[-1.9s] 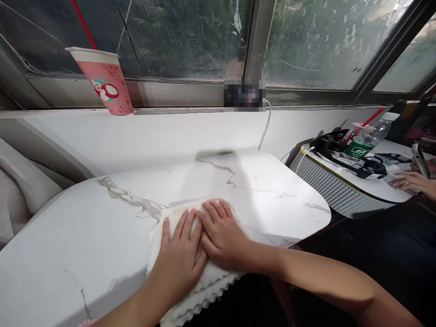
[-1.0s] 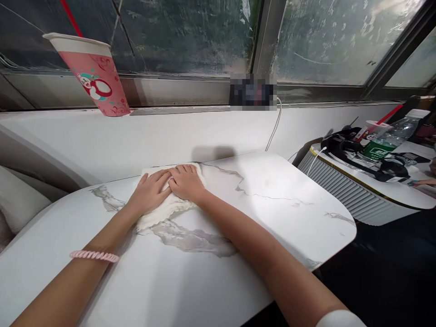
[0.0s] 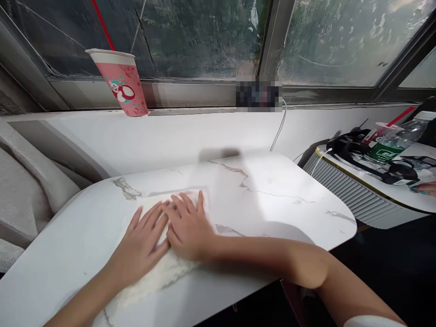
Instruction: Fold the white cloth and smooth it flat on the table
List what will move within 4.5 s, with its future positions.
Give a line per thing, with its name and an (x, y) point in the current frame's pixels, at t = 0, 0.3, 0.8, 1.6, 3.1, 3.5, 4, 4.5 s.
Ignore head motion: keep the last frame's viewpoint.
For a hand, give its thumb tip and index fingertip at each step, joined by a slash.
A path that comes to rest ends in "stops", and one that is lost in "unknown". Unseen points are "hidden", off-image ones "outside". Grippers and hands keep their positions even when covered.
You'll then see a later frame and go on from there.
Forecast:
white cloth with scalloped edge: (160, 245) (142, 278) (111, 256) (115, 199) (145, 241) (179, 185) (183, 181) (197, 226)
left hand: (168, 236)/(178, 209) (140, 305)/(146, 261) (115, 246)/(125, 214) (117, 191)/(124, 179) (149, 235)/(147, 212) (180, 181)/(179, 170) (184, 174)/(184, 166) (202, 222)/(197, 202)
right hand: (168, 226)/(163, 205) (143, 295)/(130, 257) (117, 238)/(108, 224) (120, 184)/(119, 180) (147, 225)/(139, 214) (181, 174)/(174, 172) (187, 168)/(180, 167) (201, 213)/(191, 202)

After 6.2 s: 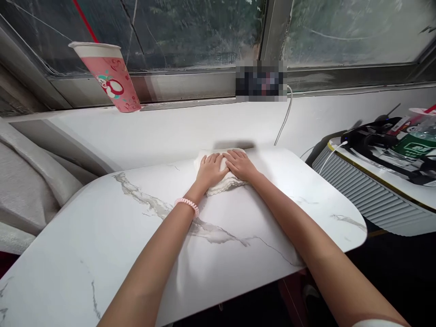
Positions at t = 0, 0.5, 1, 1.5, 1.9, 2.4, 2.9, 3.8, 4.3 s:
white cloth with scalloped edge: (223, 172) (253, 229) (288, 241) (257, 189) (241, 167) (236, 165) (234, 187) (218, 228) (199, 184)
left hand: (228, 166)/(224, 156) (265, 218)/(255, 196) (299, 233)/(283, 205) (264, 181)/(257, 168) (249, 162)/(246, 154) (242, 157)/(239, 149) (242, 181)/(238, 168) (223, 217)/(222, 195) (203, 176)/(202, 165)
right hand: (228, 162)/(224, 155) (260, 211)/(251, 193) (288, 220)/(276, 202) (258, 174)/(252, 166) (246, 157)/(241, 152) (240, 153)/(236, 148) (240, 175)/(235, 166) (222, 207)/(218, 192) (204, 169)/(199, 164)

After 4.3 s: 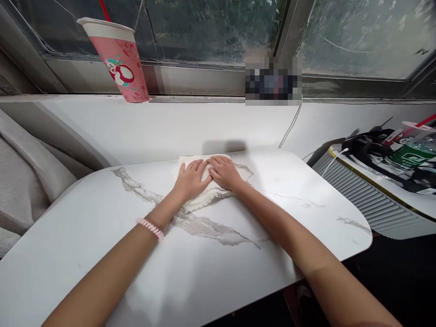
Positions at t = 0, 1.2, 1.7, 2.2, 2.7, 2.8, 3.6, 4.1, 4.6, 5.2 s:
white cloth with scalloped edge: (206, 183) (199, 200) (196, 252) (168, 202) (156, 185) (154, 185) (101, 316) (84, 250) (111, 192) (111, 185)
left hand: (211, 174)/(209, 163) (208, 191)/(207, 178) (203, 242)/(204, 212) (171, 192)/(177, 179) (158, 176)/(164, 167) (154, 176)/(160, 167) (109, 300)/(119, 254) (90, 244)/(103, 215) (110, 185)/(121, 174) (107, 177)/(118, 169)
right hand: (211, 168)/(206, 163) (214, 184)/(207, 170) (205, 234)/(193, 212) (176, 186)/(167, 176) (162, 172)/(155, 166) (158, 173)/(152, 166) (103, 300)/(96, 263) (88, 241)/(82, 217) (113, 182)/(110, 172) (110, 176)/(106, 168)

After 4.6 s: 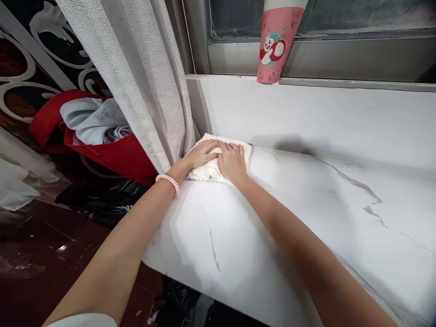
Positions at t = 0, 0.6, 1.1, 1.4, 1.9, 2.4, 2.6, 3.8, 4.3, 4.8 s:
white cloth with scalloped edge: (217, 159) (216, 153) (206, 167) (195, 191) (189, 230) (234, 167) (252, 165) (294, 225) (316, 177) (317, 186)
left hand: (219, 154)/(224, 147) (216, 147)/(221, 142) (205, 160)/(210, 153) (196, 186)/(202, 174) (192, 224)/(198, 201) (236, 161)/(236, 152) (254, 158)/(254, 149) (300, 215)/(292, 195) (322, 169)/(320, 161) (323, 178)/(321, 168)
right hand: (223, 153)/(220, 143) (220, 146)/(217, 139) (208, 161)/(206, 150) (196, 185)/(195, 170) (192, 223)/(186, 200) (241, 160)/(232, 150) (259, 157)/(251, 148) (306, 213)/(289, 192) (324, 169)/(313, 156) (330, 178)/(316, 165)

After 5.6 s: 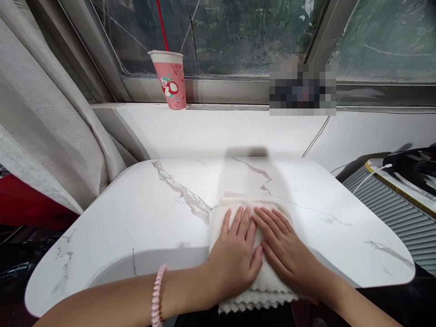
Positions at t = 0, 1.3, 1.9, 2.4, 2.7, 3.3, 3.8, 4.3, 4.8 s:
white cloth with scalloped edge: (255, 254) (255, 175) (276, 243) (293, 232) (276, 188) (270, 170) (292, 200) (333, 248) (301, 186)
left hand: (261, 248)/(258, 218) (257, 171)/(255, 163) (288, 240)/(276, 210) (308, 231)/(294, 205) (287, 185)/(281, 172) (275, 166)/(273, 157) (300, 196)/(292, 180) (344, 239)/(325, 211) (310, 182)/(302, 170)
right hand: (262, 243)/(249, 214) (259, 171)/(253, 162) (285, 233)/(272, 208) (300, 220)/(290, 201) (284, 178)/(277, 171) (275, 161)/(271, 155) (297, 190)/(289, 178) (335, 229)/(319, 206) (306, 176)/(298, 169)

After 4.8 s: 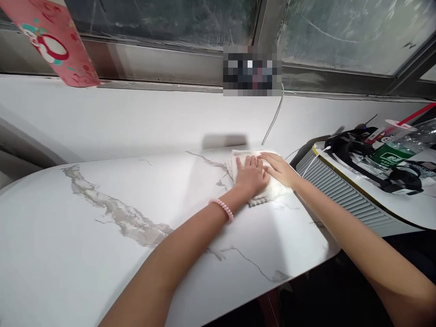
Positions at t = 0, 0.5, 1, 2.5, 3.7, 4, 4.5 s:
white cloth with scalloped edge: (259, 176) (253, 163) (271, 180) (202, 172) (192, 188) (196, 241) (192, 263)
left hand: (266, 171)/(260, 159) (262, 157)/(257, 148) (277, 177)/(271, 164) (201, 163)/(204, 154) (196, 183)/(197, 169) (200, 229)/(200, 204) (192, 240)/(199, 212)
right hand: (262, 166)/(256, 159) (260, 153)/(254, 148) (276, 172)/(269, 163) (205, 160)/(202, 154) (199, 179)/(196, 167) (201, 222)/(198, 201) (191, 230)/(184, 211)

